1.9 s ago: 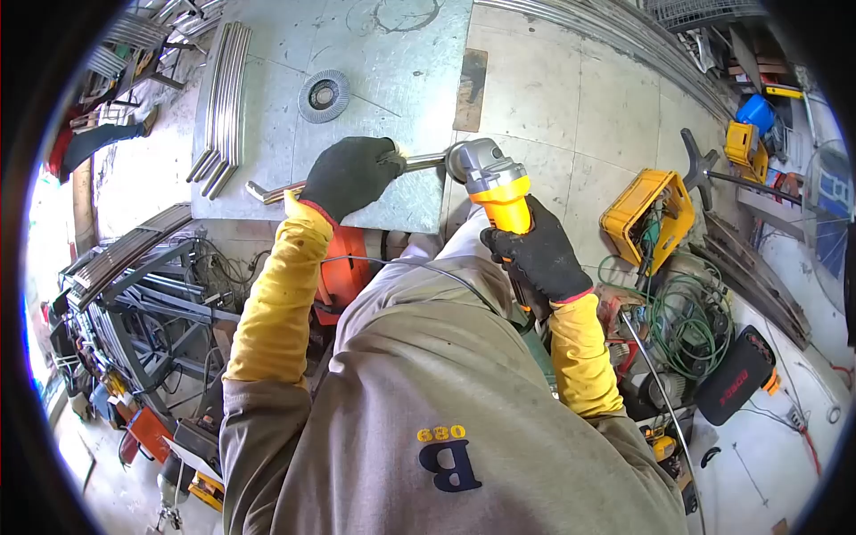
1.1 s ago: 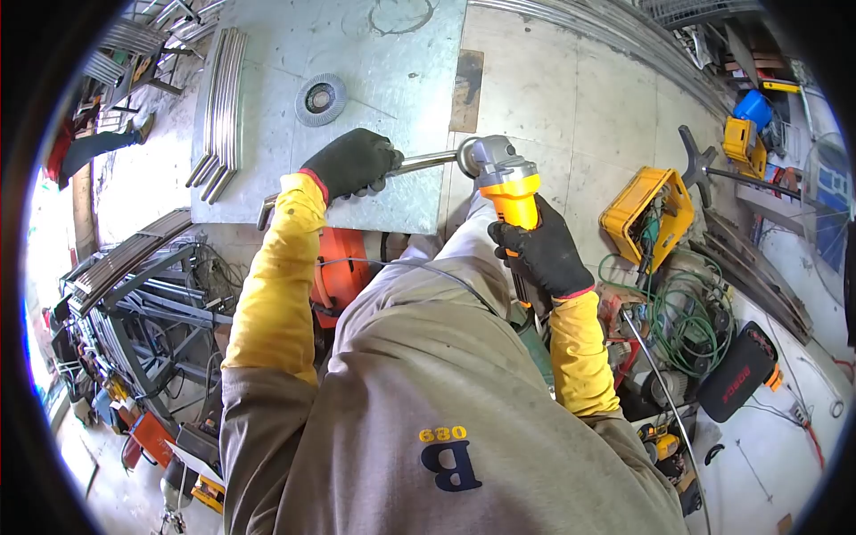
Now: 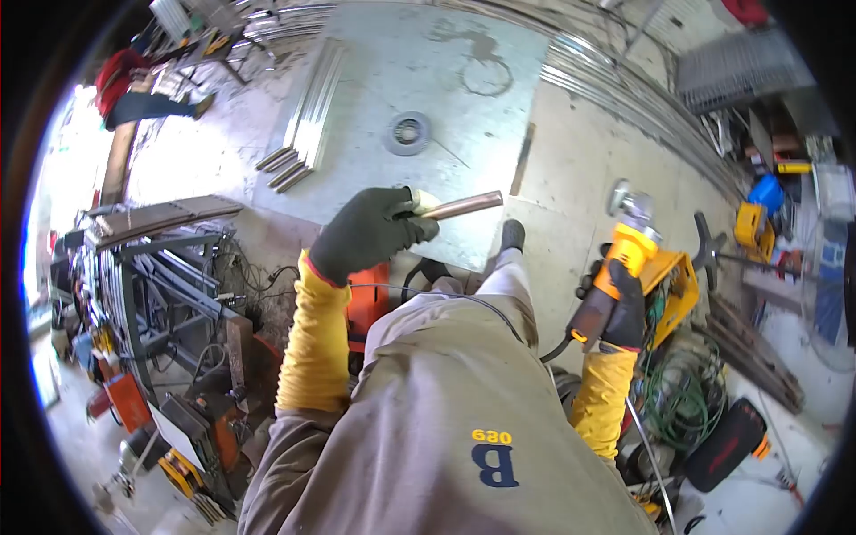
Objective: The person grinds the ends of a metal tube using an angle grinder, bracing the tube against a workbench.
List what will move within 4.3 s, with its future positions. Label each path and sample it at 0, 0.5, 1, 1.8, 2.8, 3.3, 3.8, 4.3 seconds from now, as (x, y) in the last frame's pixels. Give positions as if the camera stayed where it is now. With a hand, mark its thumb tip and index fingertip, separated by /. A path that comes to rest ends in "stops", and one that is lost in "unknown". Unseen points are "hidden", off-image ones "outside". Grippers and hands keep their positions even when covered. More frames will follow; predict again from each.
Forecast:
bent steel tube: (421, 215) (334, 267) (300, 293) (328, 264) (449, 203) (466, 201) stops
yellow angle grinder: (621, 267) (621, 261) (604, 255) (620, 289) (598, 245) (576, 256) (574, 252) (569, 252)
left hand: (427, 229)/(432, 214) (349, 275)/(347, 248) (308, 304)/(302, 273) (336, 274)/(329, 239) (489, 212)/(486, 188) (491, 209)/(491, 178) stops
right hand: (614, 262)/(606, 250) (626, 257)/(610, 224) (604, 250)/(594, 217) (620, 275)/(616, 252) (600, 241)/(580, 239) (582, 260)/(562, 262) (578, 252)/(558, 254) (569, 255)/(554, 254)

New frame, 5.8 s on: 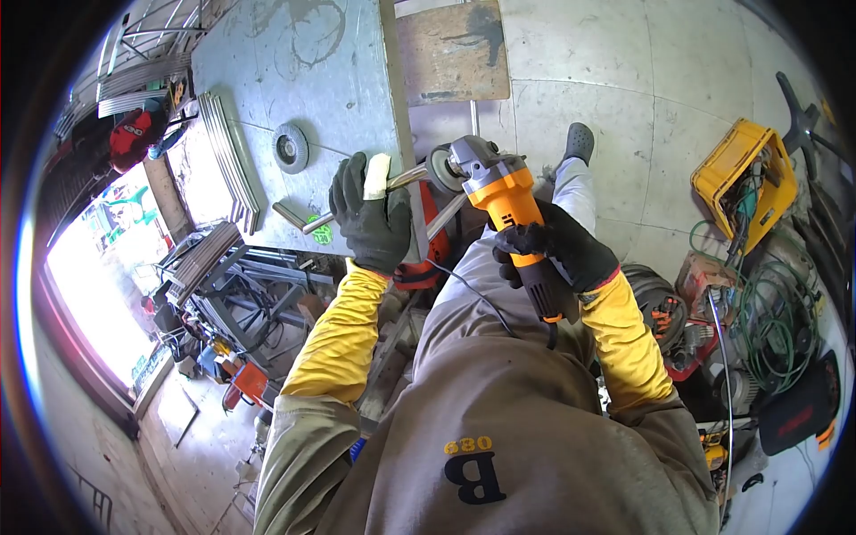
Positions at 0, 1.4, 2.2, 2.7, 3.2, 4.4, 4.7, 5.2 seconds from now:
yellow angle grinder: (516, 221) (510, 218) (508, 218) (508, 224) (517, 229) (509, 226) (509, 225) (549, 214)
right hand: (508, 236)/(498, 229) (499, 229)/(491, 222) (503, 225)/(493, 225) (503, 230)/(492, 230) (504, 237)/(496, 231) (504, 233)/(490, 228) (500, 234)/(489, 231) (535, 218)/(530, 212)

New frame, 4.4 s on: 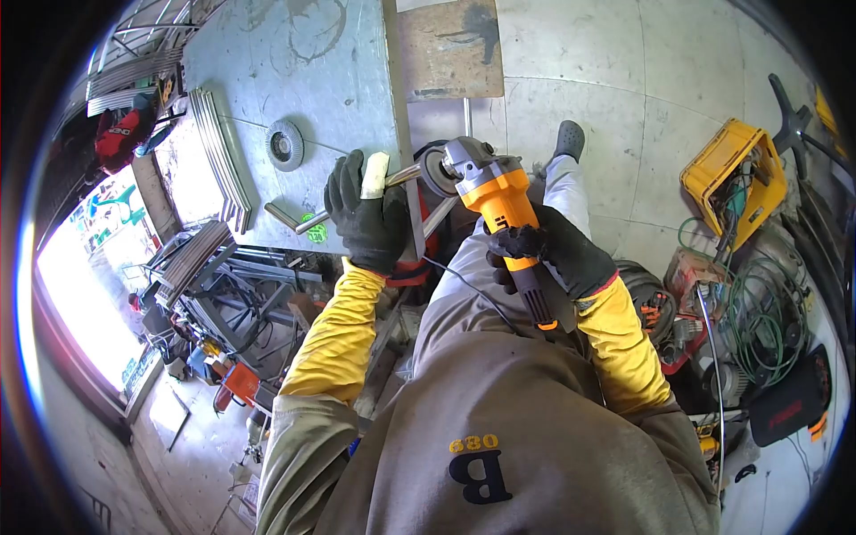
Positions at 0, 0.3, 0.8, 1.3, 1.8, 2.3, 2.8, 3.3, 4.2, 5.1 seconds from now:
bent steel tube: (344, 205) (344, 206) (344, 207) (349, 202) (336, 226) (343, 227) (342, 228) (336, 226) (346, 223) (361, 220)
yellow angle grinder: (508, 225) (508, 224) (547, 213) (546, 228) (547, 248) (548, 266) (545, 279) (542, 276) (530, 280) (519, 282)
left hand: (393, 191)/(380, 157) (395, 192)/(380, 156) (392, 191)/(374, 157) (359, 179)/(342, 175) (379, 209)/(334, 187) (389, 226)/(357, 201) (381, 231)/(371, 214) (382, 234)/(367, 214) (388, 215)/(363, 193) (381, 211)/(366, 182)
right hand: (504, 232)/(489, 227) (501, 233)/(488, 230) (534, 217)/(527, 211) (537, 241)/(527, 210) (540, 251)/(534, 233) (540, 270)/(534, 249) (534, 281)/(532, 261) (531, 283)/(529, 261) (519, 285)/(514, 266) (514, 291)/(502, 272)

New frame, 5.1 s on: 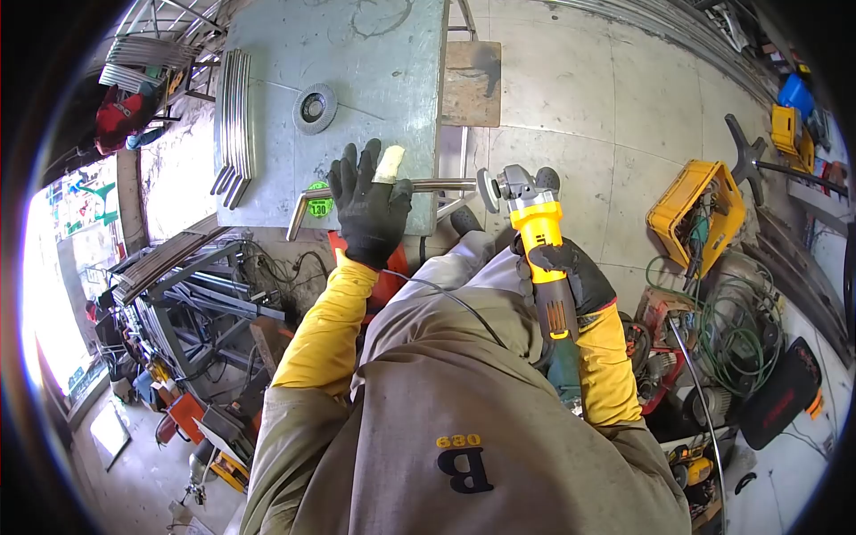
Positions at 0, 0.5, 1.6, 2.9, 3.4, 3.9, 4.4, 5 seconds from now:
left hand: (400, 182)/(394, 149) (404, 177)/(391, 149) (406, 178)/(392, 150) (402, 177)/(391, 152) (402, 172)/(390, 151) (401, 169)/(388, 144) (402, 166)/(389, 140) (401, 160)/(386, 126)
right hand: (541, 247)/(520, 243) (535, 254)/(518, 244) (537, 253)/(525, 240) (518, 264)/(520, 241) (517, 261)/(518, 241) stops

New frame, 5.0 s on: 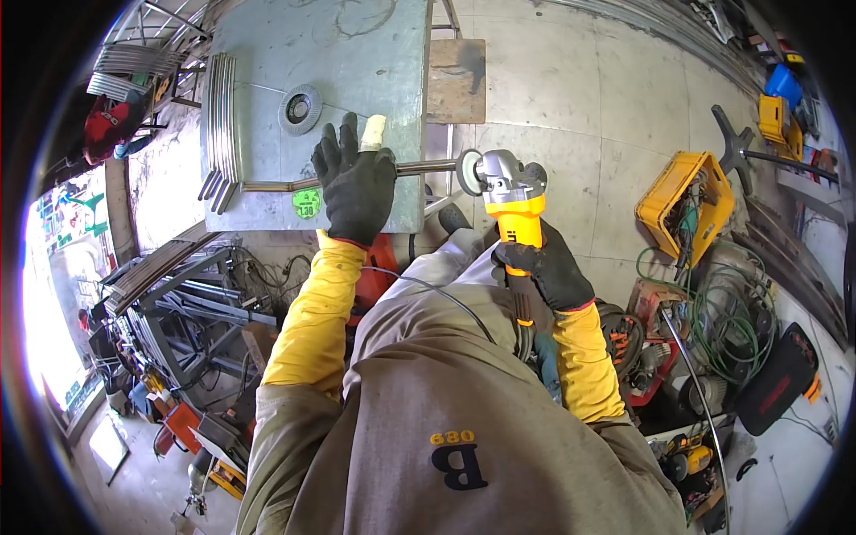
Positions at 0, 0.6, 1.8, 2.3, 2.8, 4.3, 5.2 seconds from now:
bent steel tube: (352, 175) (357, 169) (369, 158) (349, 203) (369, 219) (372, 209) (370, 208)
yellow angle grinder: (518, 227) (519, 225) (547, 224) (551, 220) (533, 216) (530, 185) (534, 189)
left hand: (386, 158)/(369, 124) (386, 146)/(372, 115) (438, 155)/(437, 136) (405, 186)/(405, 161) (407, 207)/(401, 181) (400, 182)/(375, 158) (398, 179)/(375, 168)
right hand: (502, 249)/(502, 230) (502, 249)/(502, 229) (534, 241)/(531, 227) (539, 233)/(533, 224) (517, 234)/(515, 221) (528, 193)/(514, 198) (532, 192)/(517, 202)

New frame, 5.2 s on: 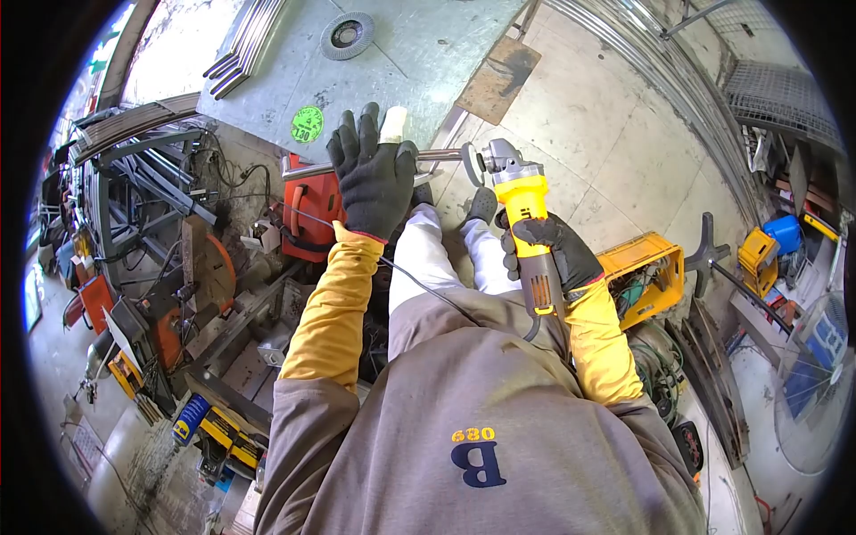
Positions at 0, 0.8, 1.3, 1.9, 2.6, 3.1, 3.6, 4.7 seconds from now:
bent steel tube: (368, 160) (368, 158) (367, 153) (364, 151) (357, 148) (351, 146) (349, 141) (364, 158)
yellow angle grinder: (526, 218) (526, 220) (522, 221) (521, 220) (517, 217) (515, 210) (518, 202) (606, 226)
left hand: (407, 146)/(391, 125) (401, 139)/(388, 110) (402, 129)/(383, 95) (401, 121)/(384, 89) (401, 113)/(379, 82) (402, 103)/(379, 72) (404, 92)/(380, 65) (423, 155)/(407, 116)
right hand: (524, 222)/(503, 220) (519, 226)/(504, 221) (512, 233)/(500, 221) (507, 235)/(500, 218) (499, 236)/(496, 213) (499, 230)/(497, 209) (500, 223)/(502, 197) (607, 214)/(587, 194)

